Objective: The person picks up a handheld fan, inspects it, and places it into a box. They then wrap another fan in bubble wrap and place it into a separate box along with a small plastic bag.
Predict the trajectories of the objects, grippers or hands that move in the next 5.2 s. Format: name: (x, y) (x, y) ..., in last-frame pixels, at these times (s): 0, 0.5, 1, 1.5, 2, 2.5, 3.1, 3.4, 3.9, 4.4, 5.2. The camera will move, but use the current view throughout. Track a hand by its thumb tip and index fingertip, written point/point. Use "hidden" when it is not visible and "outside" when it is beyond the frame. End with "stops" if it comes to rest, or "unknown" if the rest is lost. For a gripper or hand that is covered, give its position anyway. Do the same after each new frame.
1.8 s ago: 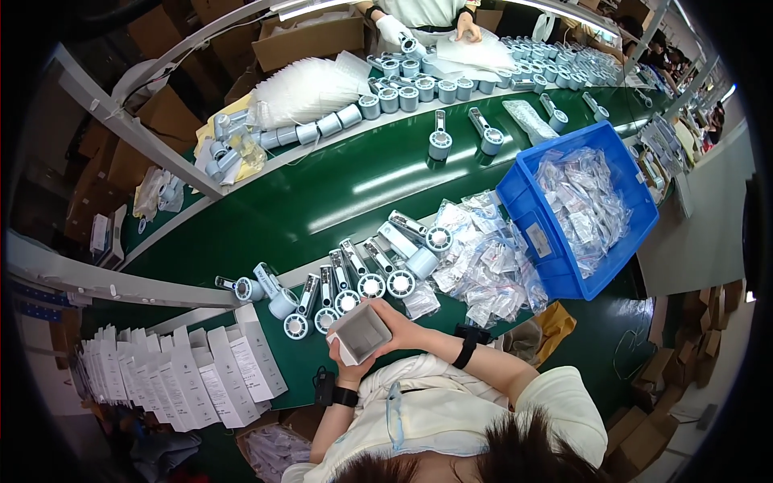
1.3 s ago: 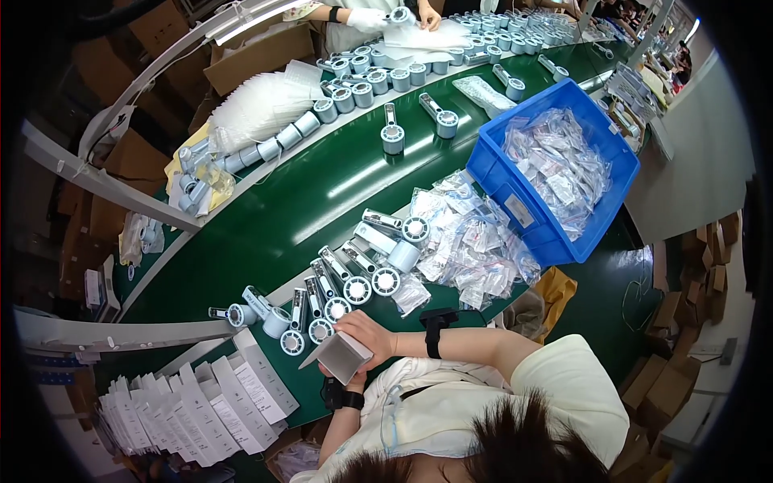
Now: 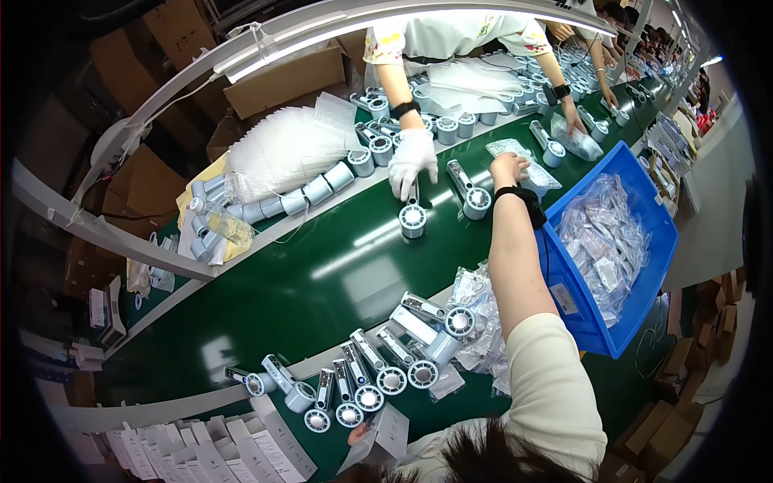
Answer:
white cardboard box: (379, 437) (380, 439) (385, 439) (374, 456) (377, 449) (374, 451) (376, 448) (370, 449) (363, 449) (367, 461) (368, 454)
bubble-wrapped handheld fan: (527, 168) (493, 169) (489, 286) (413, 474) outside outside (379, 482) (372, 482) hidden hidden hidden
small clear accessory bag: hidden hidden hidden hidden hidden hidden (493, 318) (428, 447) (402, 440) (380, 448) (382, 440)
left hand: (358, 379)/(361, 362) (351, 380)/(363, 363) (404, 438)/(366, 435) (382, 445)/(367, 443) (370, 438)/(368, 440) (356, 443)/(352, 443) (393, 444)/(376, 435) (394, 446)/(379, 438) (378, 442)/(373, 443) (374, 436)/(367, 436) (375, 432)/(370, 431)
right hand: (504, 159)/(517, 155) (487, 175)/(503, 151) (495, 243)/(483, 210) (443, 422)/(445, 379) (394, 451)/(420, 455) (480, 341)/(471, 329) (512, 328)/(511, 323) (437, 424)/(418, 423) (405, 428)/(388, 424) (386, 464)/(384, 448) (399, 454)/(392, 442)

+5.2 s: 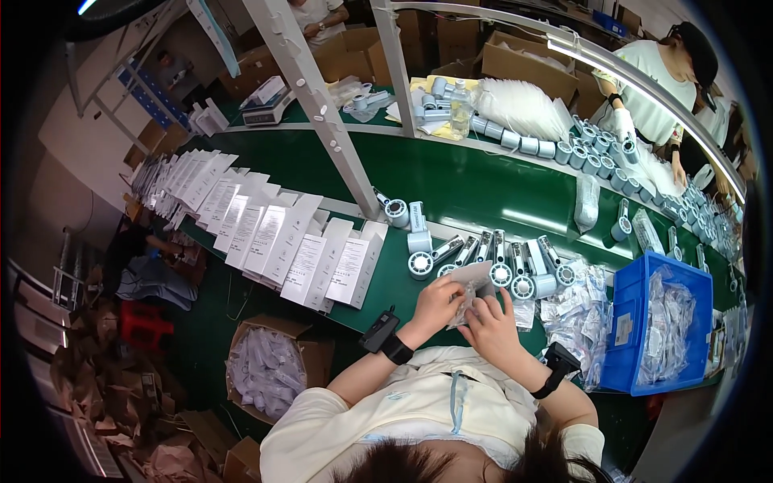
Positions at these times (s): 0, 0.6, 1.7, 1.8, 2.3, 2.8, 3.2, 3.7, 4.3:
white cardboard box: (469, 290) (474, 285) (478, 130) (461, 134) (441, 149) (431, 133) stops
bubble-wrapped handheld fan: hidden hidden (476, 119) (458, 124) (439, 144) hidden hidden hidden hidden
small clear accessory bag: (463, 308) (472, 300) (482, 124) (464, 129) (444, 148) hidden hidden hidden hidden
white cardboard box: (285, 239) (285, 239) (285, 239) (285, 239) (294, 238) (304, 217) (467, 289) (475, 302) (492, 284)
bubble-wrapped handheld fan: (587, 202) (587, 202) (587, 202) (587, 202) (587, 202) (587, 202) (587, 202) (533, 189) (558, 185)
left hand: (463, 298)/(460, 294) (465, 299)/(461, 295) (310, 263)/(283, 240) (308, 266)/(279, 241) (287, 269)/(263, 241) (323, 264)/(283, 236) (459, 322)/(445, 267) (468, 332)/(471, 288) (487, 315)/(487, 275)
right hand: (461, 330)/(470, 313) (456, 336)/(464, 321) (466, 139)/(496, 114) (448, 141)/(477, 117) (434, 162)/(463, 131) (426, 228)/(422, 186) (485, 309)/(480, 273) (528, 181)/(541, 174) (564, 180)/(575, 172)

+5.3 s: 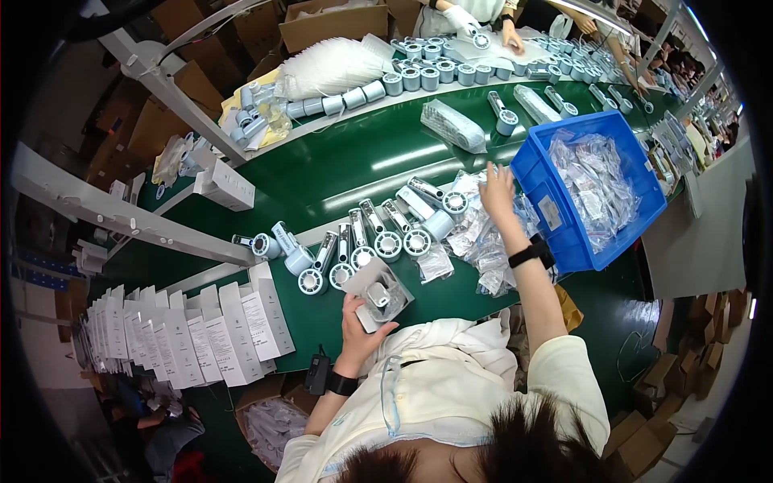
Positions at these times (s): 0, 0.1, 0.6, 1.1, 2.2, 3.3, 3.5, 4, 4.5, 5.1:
white cardboard box: (378, 293) (387, 296) (384, 299) (370, 297) (378, 307) (352, 319) (362, 311) (349, 316) (337, 299) (241, 192)
bubble-wrapped handheld fan: (380, 296) (388, 301) (380, 309) (370, 310) hidden hidden hidden hidden (336, 299) (240, 187)
small clear accessory bag: hidden hidden (479, 186) (371, 330) (355, 350) (344, 345) (362, 328) (349, 336) (340, 318) (242, 200)
left hand: (392, 320)/(360, 300) (396, 320)/(370, 297) (403, 321)/(395, 300) (389, 314)/(383, 304) (390, 318)/(389, 311) (374, 294)/(368, 295) (377, 294)/(371, 294) (373, 296)/(367, 296) (347, 305)/(329, 290) (249, 345)/(218, 338)
right hand: (480, 187)/(486, 164) (490, 189)/(498, 165) (486, 184)/(498, 163) (412, 286)/(430, 258) (407, 287)/(407, 281) (391, 322)/(388, 314) (394, 326)/(393, 314) (404, 324)/(393, 312) (399, 312)/(387, 248) (289, 211)/(297, 162)

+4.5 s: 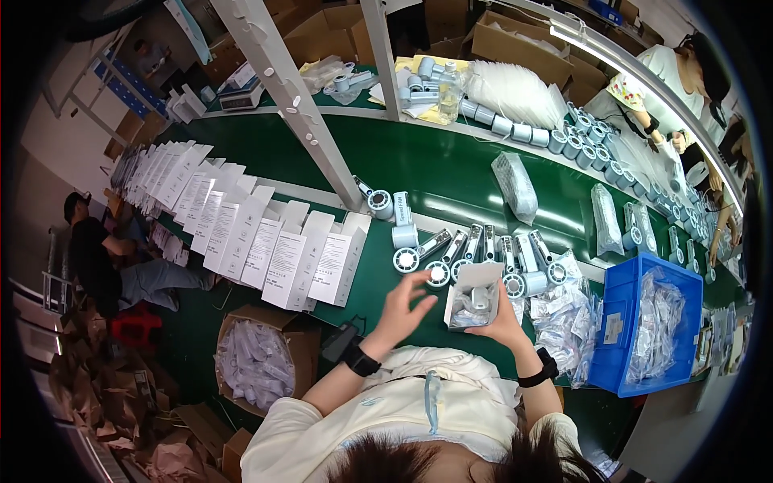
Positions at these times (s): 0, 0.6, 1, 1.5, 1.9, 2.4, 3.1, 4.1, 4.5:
white cardboard box: (473, 297) (432, 168) (340, 121) stops
bubble-wrapped handheld fan: (478, 297) (433, 143) (418, 135) (418, 135) (418, 135) (418, 135) hidden hidden hidden
small clear accessory bag: (469, 314) (425, 157) (409, 150) (409, 150) (409, 150) (409, 150) hidden hidden hidden
white cardboard box: (312, 260) (312, 260) (300, 248) (306, 248) (334, 244) (323, 256) (338, 245) (489, 278) (482, 275)
bubble-wrapped handheld fan: (515, 186) (515, 186) (496, 178) (491, 181) (441, 302) (423, 317) (423, 317) (575, 281) (503, 287)
left hand: (434, 300)/(427, 278) (303, 275)/(278, 250) (303, 274)/(274, 239) (309, 282)/(277, 249) (334, 287)/(295, 242) (322, 294)/(289, 258) (329, 283)/(295, 249) (477, 313)/(465, 278) (482, 320)/(463, 292)
right hand: (467, 333)/(490, 274) (423, 188)/(455, 152) (490, 165)/(512, 146) (491, 177)/(506, 161) (437, 313)/(430, 279) (417, 193)/(435, 152) (416, 175)/(425, 151) (575, 289)/(607, 273) (485, 296)/(496, 279)

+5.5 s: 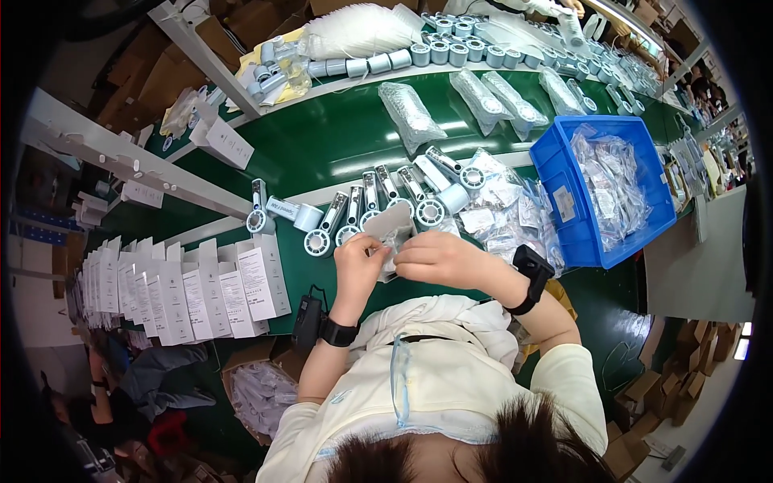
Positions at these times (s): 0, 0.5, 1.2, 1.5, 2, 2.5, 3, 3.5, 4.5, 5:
white cardboard box: (390, 235) (387, 237) (380, 206) (289, 102) (259, 121) stops
bubble-wrapped handheld fan: hidden hidden (380, 216) (292, 98) (266, 113) (266, 113) hidden hidden hidden hidden
small clear accessory bag: (393, 256) (395, 252) (398, 227) (307, 98) (274, 115) (274, 115) hidden hidden hidden hidden
white cardboard box: (262, 280) (262, 280) (262, 280) (269, 282) (259, 285) (315, 257) (388, 238) (396, 261) (383, 237) (384, 245)
bubble-wrapped handheld fan: (411, 116) (411, 116) (411, 116) (411, 116) (411, 116) (389, 118) (416, 203) (397, 267) hidden hidden
left hand: (386, 248)/(379, 245) (389, 250)/(382, 247) (268, 272)/(239, 254) (278, 273)/(252, 258) (270, 291)/(245, 289) (340, 289)/(301, 260) (418, 258)/(381, 237) (405, 291)/(378, 266) (378, 250)/(374, 246) (379, 256)/(376, 253)
right hand: (417, 271)/(406, 264) (413, 279)/(407, 264) (401, 251)/(392, 182) (304, 125)/(318, 77) (327, 116)/(344, 77) (375, 99)/(380, 76) (411, 206)/(451, 180) (500, 159)/(506, 141) (405, 271)/(390, 263) (408, 281)/(394, 275)

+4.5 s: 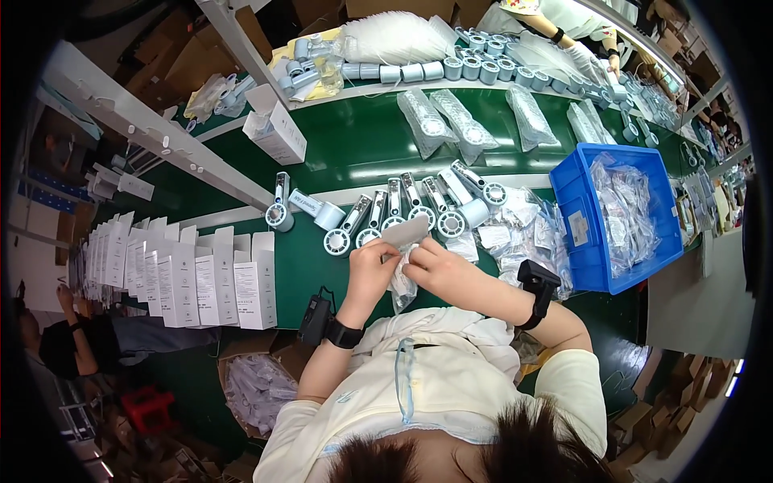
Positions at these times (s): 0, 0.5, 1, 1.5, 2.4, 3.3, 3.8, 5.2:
white cardboard box: (406, 245) (402, 255) (404, 256) (408, 261) (402, 261) (291, 274) (239, 108) (213, 135)
bubble-wrapped handheld fan: hidden hidden hidden hidden hidden (290, 275) (239, 101) (207, 127)
small clear accessory bag: (403, 280) (402, 277) (406, 283) (411, 279) (413, 271) (343, 281) (297, 101) hidden
white cardboard box: hidden (183, 280) (183, 280) (183, 280) (183, 280) (183, 280) (171, 285) (219, 278)
bubble-wrapped handheld fan: (464, 124) (464, 124) (464, 124) (464, 124) (464, 124) (464, 124) (464, 124) (465, 84)
left hand: (398, 257)/(395, 253) (398, 263)/(396, 260) (405, 261)/(404, 256) (404, 265)/(400, 259) (403, 261)/(399, 258) (194, 283)/(155, 276) (194, 319)/(161, 306) (225, 332)/(182, 277)
right hand: (424, 280)/(411, 270) (425, 290)/(412, 283) (424, 289)/(413, 282) (416, 295)/(416, 285) (415, 303)/(408, 285) (341, 306)/(344, 244) (286, 123)/(311, 87) (527, 110)/(555, 100)

